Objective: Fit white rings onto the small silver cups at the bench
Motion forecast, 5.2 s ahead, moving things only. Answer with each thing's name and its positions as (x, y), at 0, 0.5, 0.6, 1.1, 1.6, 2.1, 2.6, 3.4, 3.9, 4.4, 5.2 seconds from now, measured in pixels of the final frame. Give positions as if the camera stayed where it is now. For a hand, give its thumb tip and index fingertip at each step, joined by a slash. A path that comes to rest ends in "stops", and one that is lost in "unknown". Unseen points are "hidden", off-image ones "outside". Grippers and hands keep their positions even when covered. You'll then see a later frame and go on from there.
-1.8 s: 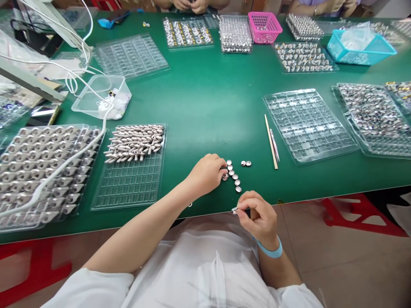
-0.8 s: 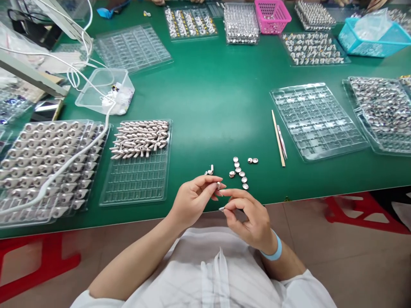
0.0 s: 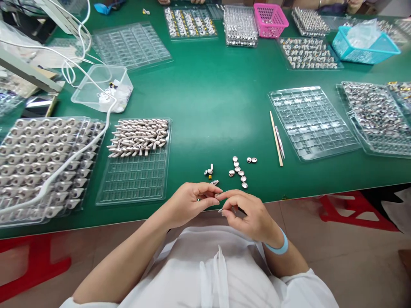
small silver cup piece with attached cap: (221, 210) (224, 196) (224, 195) (223, 195) (223, 198) (223, 200) (221, 197) (221, 194) (221, 196) (220, 195) (220, 191)
left hand: (219, 199)/(223, 195) (224, 198)/(226, 192) (224, 198)/(227, 193) (224, 196)/(228, 193) (223, 197)/(229, 196) (221, 200)/(228, 199) (220, 197)/(223, 194) (221, 196)/(223, 193) (221, 197)/(225, 194) (219, 197)/(222, 193) (219, 191)/(219, 190)
right hand: (227, 211)/(226, 215) (230, 196)/(231, 200) (229, 195)/(229, 199) (229, 194)/(230, 198) (227, 196)/(230, 199) (224, 198)/(229, 200) (227, 196)/(224, 198) (227, 193)/(226, 198) (224, 194)/(226, 198) (222, 194)/(226, 194) (226, 197)/(223, 193)

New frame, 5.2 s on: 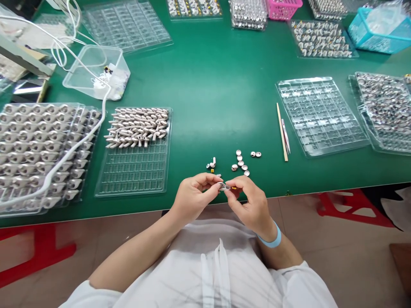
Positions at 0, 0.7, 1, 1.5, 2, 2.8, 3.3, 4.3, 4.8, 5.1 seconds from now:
left hand: (222, 185)/(222, 184) (224, 188)/(227, 185) (224, 189)/(230, 185) (222, 193)/(230, 190) (226, 190)/(228, 186) (222, 187)/(231, 185) (227, 188)/(223, 179) (226, 189)/(225, 187) (225, 190)/(226, 188) (226, 191)/(228, 188)
right hand: (229, 191)/(226, 187) (228, 190)/(229, 190) (229, 189)/(231, 191) (227, 194)/(233, 194) (229, 196)/(231, 190) (237, 194)/(233, 186) (234, 196)/(234, 192) (232, 194)/(227, 189) (235, 193)/(230, 190) (235, 192)/(230, 191)

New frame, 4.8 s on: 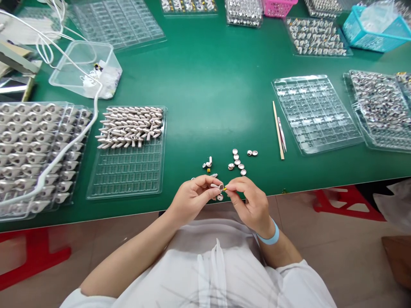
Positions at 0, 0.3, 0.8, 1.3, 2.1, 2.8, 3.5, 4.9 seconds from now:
left hand: (221, 190)/(222, 187) (222, 190)/(224, 188) (223, 191)/(225, 191) (227, 195)/(225, 190) (226, 188)/(225, 184) (225, 195)/(228, 193) (225, 191)/(226, 185) (220, 190)/(222, 184)

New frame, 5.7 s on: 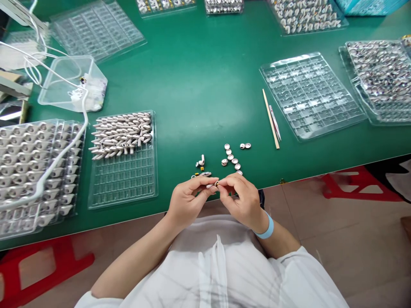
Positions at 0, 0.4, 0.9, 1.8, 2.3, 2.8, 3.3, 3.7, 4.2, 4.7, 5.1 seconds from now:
left hand: (216, 188)/(218, 181) (216, 187)/(219, 183) (215, 190)/(219, 186) (213, 180)/(215, 180) (214, 182)/(215, 184) (212, 183)/(214, 184) (213, 181)/(215, 183) (216, 179)/(218, 178) (218, 184)/(217, 183) (219, 189)/(221, 185) (218, 188)/(219, 187)

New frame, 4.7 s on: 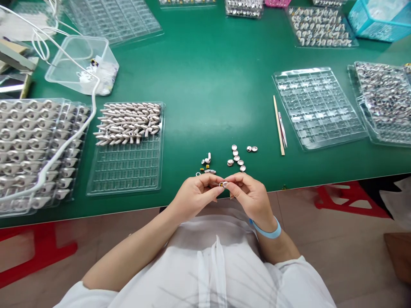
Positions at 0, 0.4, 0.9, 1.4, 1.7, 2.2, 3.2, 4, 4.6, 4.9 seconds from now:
left hand: (225, 189)/(226, 185) (224, 188)/(224, 187) (224, 189)/(224, 186) (224, 190)/(222, 194) (223, 190)/(222, 195) (221, 186)/(219, 192) (217, 189)/(226, 186) (214, 190)/(226, 190) stops
right hand: (228, 184)/(225, 183) (226, 186)/(223, 184) (227, 188)/(220, 183) (226, 189)/(219, 187) (226, 190)/(218, 188) (225, 193)/(219, 182) (227, 192)/(222, 185) stops

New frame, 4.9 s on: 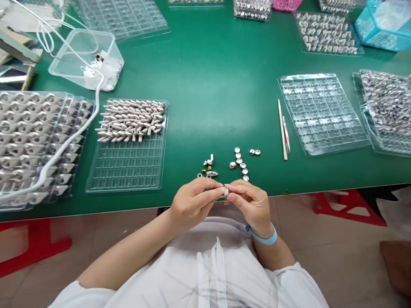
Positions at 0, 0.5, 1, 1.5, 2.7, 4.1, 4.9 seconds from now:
left hand: (216, 194)/(228, 193) (217, 195)/(229, 193) (216, 196)/(227, 194) (214, 196)/(226, 195) (217, 194)/(228, 187) (216, 192)/(227, 185) (215, 193)/(224, 190)
right hand: (229, 196)/(226, 188) (228, 197)/(225, 189) (228, 198)/(225, 188) (228, 197)/(223, 189) (227, 196)/(223, 192) (227, 193)/(218, 185) (226, 194)/(218, 182)

